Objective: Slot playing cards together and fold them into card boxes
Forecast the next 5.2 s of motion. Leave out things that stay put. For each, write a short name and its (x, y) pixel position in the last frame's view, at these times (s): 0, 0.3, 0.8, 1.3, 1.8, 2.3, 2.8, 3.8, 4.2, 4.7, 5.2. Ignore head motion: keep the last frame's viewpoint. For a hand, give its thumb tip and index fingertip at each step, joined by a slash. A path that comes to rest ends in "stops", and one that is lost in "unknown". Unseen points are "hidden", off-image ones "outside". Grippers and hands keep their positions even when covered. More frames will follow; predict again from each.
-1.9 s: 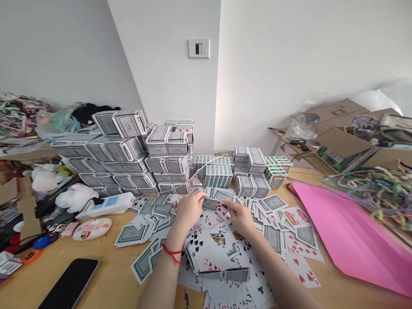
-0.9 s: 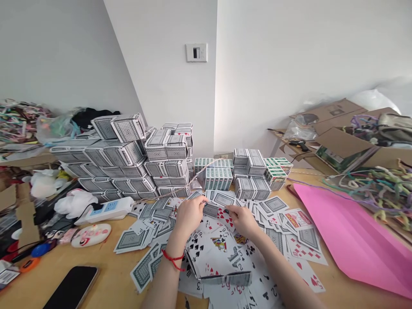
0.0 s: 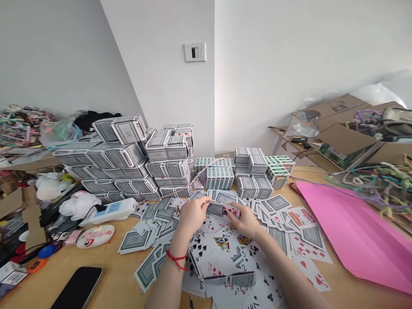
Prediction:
left hand: (206, 204)/(212, 202) (204, 203)/(209, 201) (205, 204)/(210, 201) (208, 205)/(214, 202) (214, 209)/(220, 202) (202, 203)/(205, 198) (195, 201)/(199, 200) (194, 207)/(195, 216) (196, 208)/(196, 217) (197, 212)/(198, 217) (196, 210)/(194, 221)
right hand: (229, 212)/(229, 217) (232, 212)/(239, 220) (232, 210)/(236, 219) (230, 212)/(234, 220) (227, 216)/(229, 224) (235, 208)/(235, 209) (252, 278)/(244, 282) (249, 217)/(237, 223) (235, 212)/(231, 209) (244, 222)/(247, 229) (245, 225)/(252, 237)

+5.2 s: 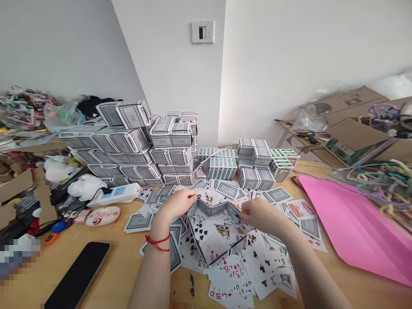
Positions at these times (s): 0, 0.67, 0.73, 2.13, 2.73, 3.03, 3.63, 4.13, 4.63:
folded frame of interlocked playing cards: (215, 230) (214, 229) (214, 229) (216, 229) (216, 232) (216, 233) (218, 236) stops
left hand: (198, 197)/(195, 207) (196, 197)/(193, 207) (196, 197)/(193, 206) (217, 195)/(221, 200) (216, 197)/(221, 204) (216, 197)/(222, 203) (223, 203)/(222, 203) (221, 203)/(222, 206) (223, 197)/(225, 205)
right hand: (244, 213)/(251, 224) (252, 247)/(243, 251) (252, 247)/(242, 251) (235, 200)/(229, 202) (223, 206)/(225, 214) (221, 204)/(224, 215) (225, 209)/(222, 217) (223, 207)/(224, 219) (222, 205)/(224, 217)

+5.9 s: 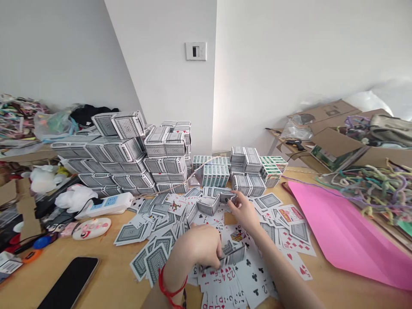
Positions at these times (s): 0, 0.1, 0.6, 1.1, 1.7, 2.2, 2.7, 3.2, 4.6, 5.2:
folded frame of interlocked playing cards: (214, 228) (213, 222) (208, 209) (210, 207) (212, 208) (210, 208) (210, 209) (210, 209) (211, 211) (208, 206)
left hand: (215, 267)/(214, 266) (208, 250)/(205, 248) (191, 212)/(196, 220) (191, 202)/(202, 196) (197, 223)/(206, 197) (201, 223)/(207, 197) (199, 225)/(206, 198) (201, 223)/(206, 197) (203, 225)/(209, 197) (202, 219)/(205, 193)
right hand: (230, 202)/(230, 194) (231, 201)/(232, 193) (227, 205)/(226, 195) (231, 204)/(231, 200) (228, 216)/(226, 195) (226, 218)/(223, 198) (225, 217)/(222, 196) (223, 220)/(220, 200) (223, 226)/(219, 198) (226, 215)/(223, 194)

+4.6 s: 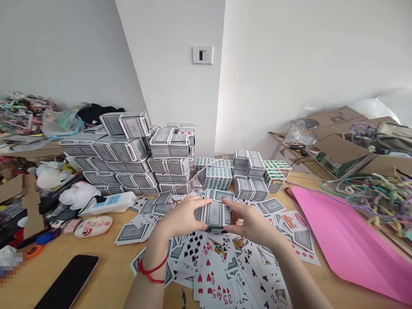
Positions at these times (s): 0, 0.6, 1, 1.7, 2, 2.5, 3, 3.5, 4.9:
left hand: (205, 228)/(212, 200) (204, 222)/(208, 195) (204, 223)/(209, 197) (203, 224)/(208, 197) (203, 225)/(208, 198) (202, 225)/(207, 198) (200, 224)/(206, 199) (201, 226)/(207, 199) (203, 203)/(202, 187)
right hand: (225, 229)/(221, 201) (229, 219)/(226, 197) (229, 220)/(225, 198) (227, 221)/(222, 202) (226, 223)/(221, 205) (227, 222)/(223, 202) (226, 222)/(222, 211) (225, 224)/(221, 205) (228, 210)/(223, 195)

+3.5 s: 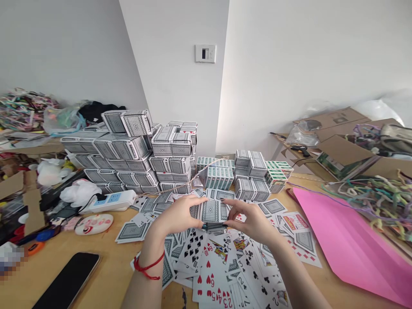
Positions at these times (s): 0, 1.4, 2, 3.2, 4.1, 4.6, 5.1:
folded frame of interlocked playing cards: (210, 212) (210, 213) (209, 209) (216, 258) (220, 259) (216, 251) (220, 241)
left hand: (202, 226)/(208, 199) (204, 203)/(203, 187) (194, 190)/(195, 186) unknown
right hand: (227, 224)/(223, 205) (230, 210)/(224, 195) (239, 199)/(229, 197) (227, 232)/(229, 214) (231, 222)/(227, 212) (240, 268)/(233, 250) (240, 226)/(230, 212)

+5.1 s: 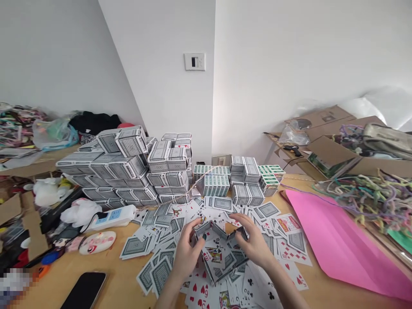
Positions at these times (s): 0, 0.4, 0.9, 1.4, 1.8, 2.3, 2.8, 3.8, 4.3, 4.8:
folded frame of interlocked playing cards: (220, 251) (221, 249) (222, 250) (225, 249) (225, 250) (219, 246) (216, 237) (215, 254) stops
left hand: (200, 236)/(201, 221) (202, 235)/(209, 219) (204, 233)/(213, 219) (201, 232)/(209, 215) (209, 225)/(221, 220) (194, 219)/(205, 219) (191, 220)/(197, 213) (215, 221)/(226, 221) (216, 221)/(228, 221) (217, 223)/(227, 221)
right hand: (237, 235)/(228, 221) (225, 230)/(220, 229) (225, 229)/(217, 227) (239, 214)/(235, 213) (250, 236)/(244, 218) (246, 222)/(229, 219) (248, 221)/(242, 214) (238, 245)/(233, 243) (234, 245)/(231, 248) (235, 247)/(229, 239)

